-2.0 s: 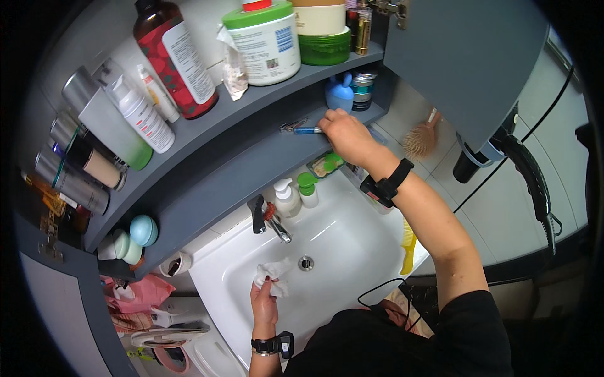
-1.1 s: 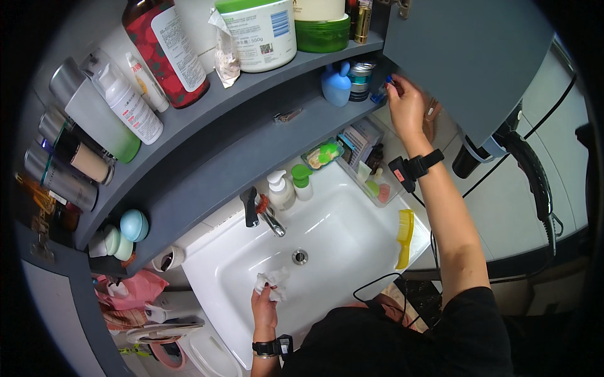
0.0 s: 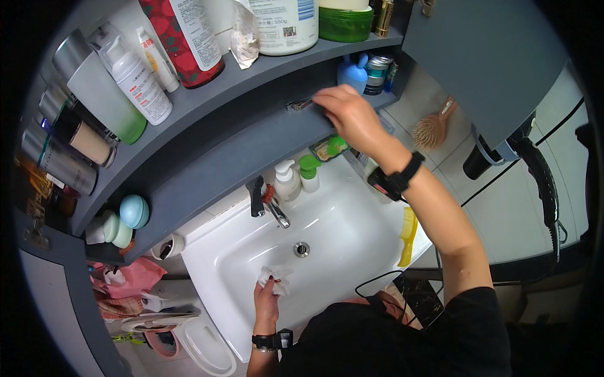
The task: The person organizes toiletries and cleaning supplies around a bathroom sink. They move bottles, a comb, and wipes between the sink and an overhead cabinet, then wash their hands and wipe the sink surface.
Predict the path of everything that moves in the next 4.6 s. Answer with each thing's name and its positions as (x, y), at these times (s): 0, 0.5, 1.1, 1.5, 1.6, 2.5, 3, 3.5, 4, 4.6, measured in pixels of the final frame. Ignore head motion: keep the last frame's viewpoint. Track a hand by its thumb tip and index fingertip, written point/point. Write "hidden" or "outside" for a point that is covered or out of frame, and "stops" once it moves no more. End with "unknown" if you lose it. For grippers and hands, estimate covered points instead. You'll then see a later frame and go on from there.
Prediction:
small metal clip: (299, 105) (325, 95) (334, 96) stops
crumpled white wipe: (276, 278) (273, 279) (283, 242) (296, 108) (261, 120) (177, 178) (194, 164) (157, 164) (170, 150) (185, 175)
left hand: (271, 279)/(272, 272) (270, 280)/(271, 272) (265, 258)/(279, 239) (262, 272)/(257, 259) (261, 280)/(255, 269) (248, 279)/(242, 269) (254, 283)/(247, 272) (249, 286)/(243, 276) (247, 293)/(243, 284) (251, 292)/(247, 283)
right hand: (330, 112)/(319, 102) (334, 103)/(335, 101) (286, 249)/(274, 234) (277, 137)/(281, 122) (247, 158)/(245, 140) (191, 173)/(189, 170) (210, 159)/(198, 158) (188, 150)/(153, 150) (200, 138)/(158, 141) (171, 147)/(153, 143)

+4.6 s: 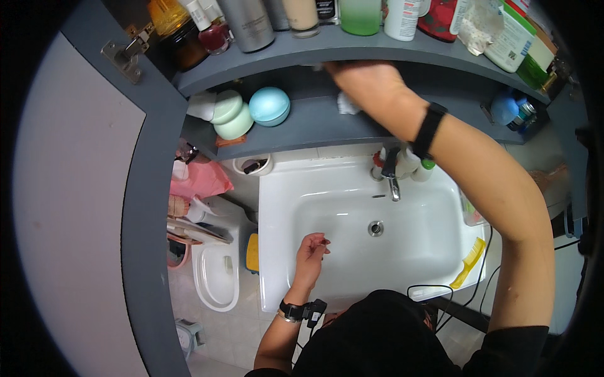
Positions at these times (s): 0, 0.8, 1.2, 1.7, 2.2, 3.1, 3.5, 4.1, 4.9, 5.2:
crumpled white wipe: (345, 102) (435, 102) (361, 95) (284, 183) (321, 217) (316, 239) (330, 237) (349, 242) (321, 256) (314, 259)
clear round case: hidden hidden hidden hidden (532, 24) (530, 21) (514, 77) (350, 205) (316, 230) (309, 235)
left hand: (323, 246)/(324, 236) (325, 253)/(327, 244) (323, 256)/(325, 247) (281, 216)/(278, 195) (309, 211)/(315, 202) (304, 221)/(316, 225) (325, 227)/(332, 224) (341, 208)/(353, 201) (313, 234)/(321, 225) (305, 240)/(313, 231)
right hand: (345, 68)/(327, 54) (454, 106)/(454, 107) (352, 121)/(363, 123) (300, 206)/(299, 189) (354, 242)/(338, 228) (524, 18)/(534, 19) (516, 98)/(525, 66) (371, 219)/(369, 191) unknown

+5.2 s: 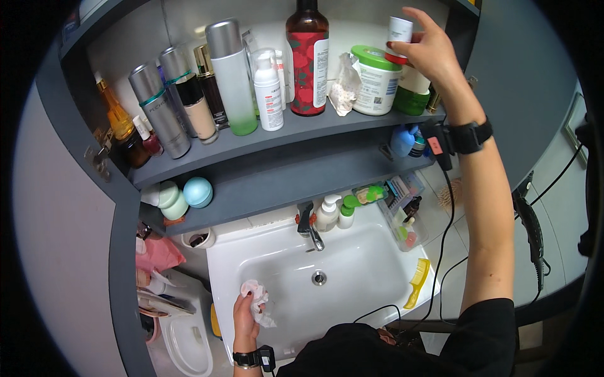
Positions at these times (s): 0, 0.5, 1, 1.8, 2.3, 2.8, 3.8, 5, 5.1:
crumpled white wipe: (261, 310) (264, 313) (264, 317) (265, 323) (268, 323) (270, 322) (262, 322) stops
clear round case: (253, 291) (255, 294) (256, 298) (258, 304) stops
small white bottle with red base: (399, 40) (466, 64) (452, 109) (344, 99) (317, 106) (297, 159) (239, 180) stops
flat white pad: (150, 196) (150, 196) (150, 196) (150, 196) (150, 196) (150, 196) (150, 196) (291, 173) (294, 173)
left hand: (250, 295)/(255, 287) (251, 295)/(256, 289) (253, 298)/(257, 292) (255, 308)/(255, 299) (257, 308)/(258, 301) (259, 308)/(260, 301) (252, 312)/(254, 304) (255, 306)/(258, 299) (255, 307)/(257, 300)
right hand: (393, 45)/(402, 16) (463, 64)/(474, 44) (450, 112)/(460, 94) (346, 103)/(351, 80) (312, 103)/(331, 94) (297, 165)/(305, 141) (179, 218)/(173, 194) (300, 185)/(293, 173) (249, 213)/(238, 200)

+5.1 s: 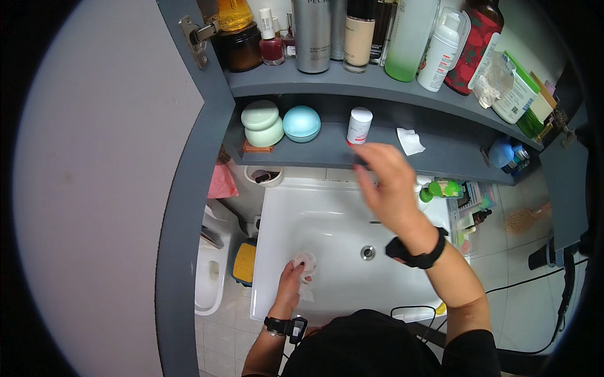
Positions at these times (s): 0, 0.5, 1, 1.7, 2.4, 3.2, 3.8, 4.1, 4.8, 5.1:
crumpled white wipe: (307, 283) (297, 289) (310, 282) (307, 288) (299, 294) (300, 289) (312, 280) (305, 279) (315, 265) (297, 263)
clear round case: (304, 263) (292, 271) (311, 261) (307, 267) (296, 275) (297, 269) (310, 258) (301, 262) (316, 239) (394, 196)
small white bottle with red base: (359, 126) (359, 126) (359, 126) (359, 126) (324, 128) (293, 115) stops
flat white pad: (410, 141) (410, 141) (410, 141) (410, 141) (410, 141) (410, 141) (290, 127) (251, 106) (259, 105) (259, 105)
light blue round jar: (301, 123) (293, 133) (561, 88) (549, 76) stops
left hand: (302, 265)/(306, 258) (290, 271)/(295, 263) (308, 261)/(312, 255) (303, 269)/(307, 261) (294, 276)/(298, 270) (295, 273)/(299, 266) (307, 261)/(312, 254) (299, 263)/(303, 255) (306, 249)/(310, 243) (294, 263)/(290, 244)
right hand: (362, 167)/(359, 148) (291, 157)/(293, 119) (554, 91)/(570, 82) unknown

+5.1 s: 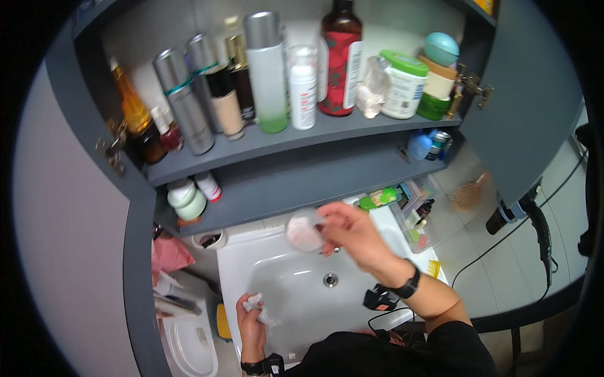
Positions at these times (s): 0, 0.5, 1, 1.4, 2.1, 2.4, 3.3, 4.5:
crumpled white wipe: (260, 309) (282, 307) (282, 312) (313, 282) (331, 163) (237, 196) (267, 201) (298, 295)
clear round case: (305, 231) (412, 56) (401, 55) stops
yellow comb: (433, 270) (433, 270) (433, 270) (433, 270) (433, 270) (433, 270) (433, 270) (328, 198)
left hand: (257, 309)/(248, 294) (279, 305)/(266, 293) (276, 307)/(271, 296) (297, 277)/(310, 266) (286, 314)/(280, 304) (279, 314)/(275, 306) (249, 324)/(242, 314) (285, 292)/(294, 285)
right hand: (323, 228)/(316, 214) (418, 47)/(416, 58) (420, 64)/(422, 60) (311, 282)/(305, 283) (309, 183)/(318, 169) (233, 225)/(229, 207) (276, 228)/(262, 217) (366, 207)/(360, 195)

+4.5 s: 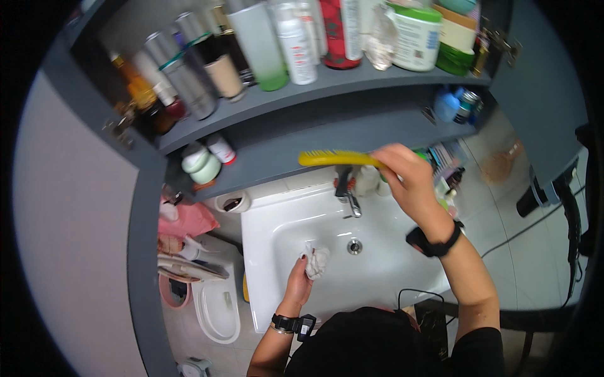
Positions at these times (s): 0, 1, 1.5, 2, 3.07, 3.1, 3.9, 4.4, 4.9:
crumpled white wipe: (316, 261) (329, 223) (319, 285) (296, 291) (268, 294) (267, 292) hidden hidden hidden
yellow comb: (342, 158) (296, 142) stops
dark jar with gold lid: hidden hidden hidden hidden hidden hidden (435, 145) (443, 146) (434, 128)
large red patterned bottle: (341, 30) (341, 30) (341, 30) (341, 30) (341, 30) (341, 30) (335, 19) (337, 18) (346, 9)
left hand: (302, 257)/(313, 250) (302, 236)/(329, 221) (327, 292)/(316, 268) (302, 295)/(294, 280) (271, 294)/(268, 286) (271, 291)/(268, 284) outside outside outside
right hand: (383, 169)/(376, 156) (340, 235)/(328, 224) (323, 283)/(320, 282) unknown

